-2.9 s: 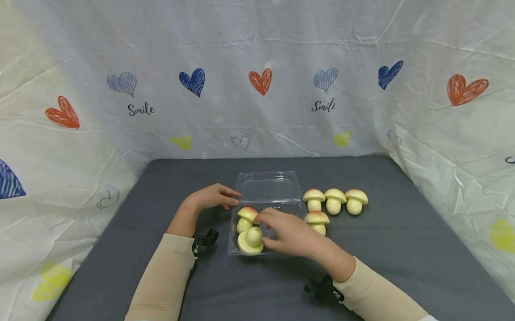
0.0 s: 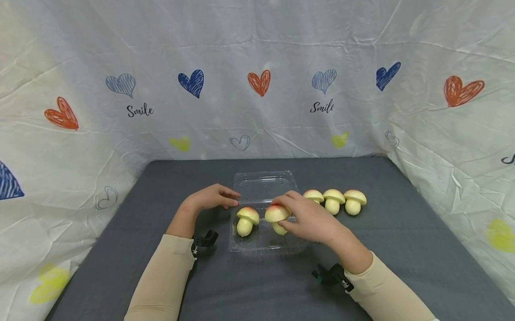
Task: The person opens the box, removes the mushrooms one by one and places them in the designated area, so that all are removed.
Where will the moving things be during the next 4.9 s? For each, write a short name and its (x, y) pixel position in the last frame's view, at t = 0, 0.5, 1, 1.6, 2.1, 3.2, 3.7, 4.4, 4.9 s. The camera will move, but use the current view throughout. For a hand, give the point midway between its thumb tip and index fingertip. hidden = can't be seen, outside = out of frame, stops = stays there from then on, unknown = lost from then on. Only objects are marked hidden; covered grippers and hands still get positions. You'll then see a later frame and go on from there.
cream toy mushroom with reddish cap: (278, 218) (290, 214) (304, 213) (319, 211) (329, 212) (339, 222) stops
right hand: (275, 215) (288, 210) (303, 210) (320, 208) (328, 206) (341, 220) (340, 222) (331, 211) (306, 204)

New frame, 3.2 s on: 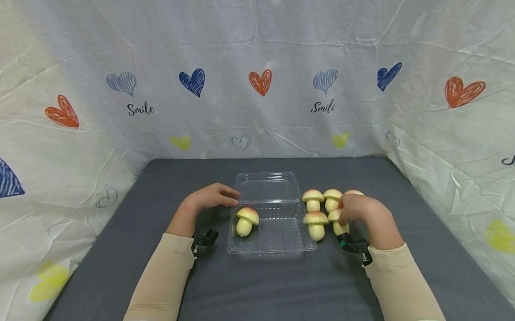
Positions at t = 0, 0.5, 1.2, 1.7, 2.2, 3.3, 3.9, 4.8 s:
cream toy mushroom with reddish cap: (246, 221) (246, 221) (246, 221) (246, 221) (246, 221) (246, 221) (248, 225) (250, 232)
right hand: (342, 220) (340, 222) (332, 211) (306, 204) (284, 209) (256, 225) (247, 232) (249, 228)

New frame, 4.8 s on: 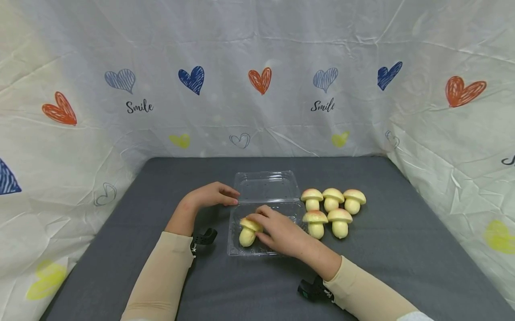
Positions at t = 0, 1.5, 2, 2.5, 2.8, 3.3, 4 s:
cream toy mushroom with reddish cap: (249, 231) (275, 221) (300, 213) (325, 208) (342, 207) (361, 210) hidden
right hand: (248, 227) (276, 215) (300, 208) (325, 203) (341, 203) (360, 205) unknown

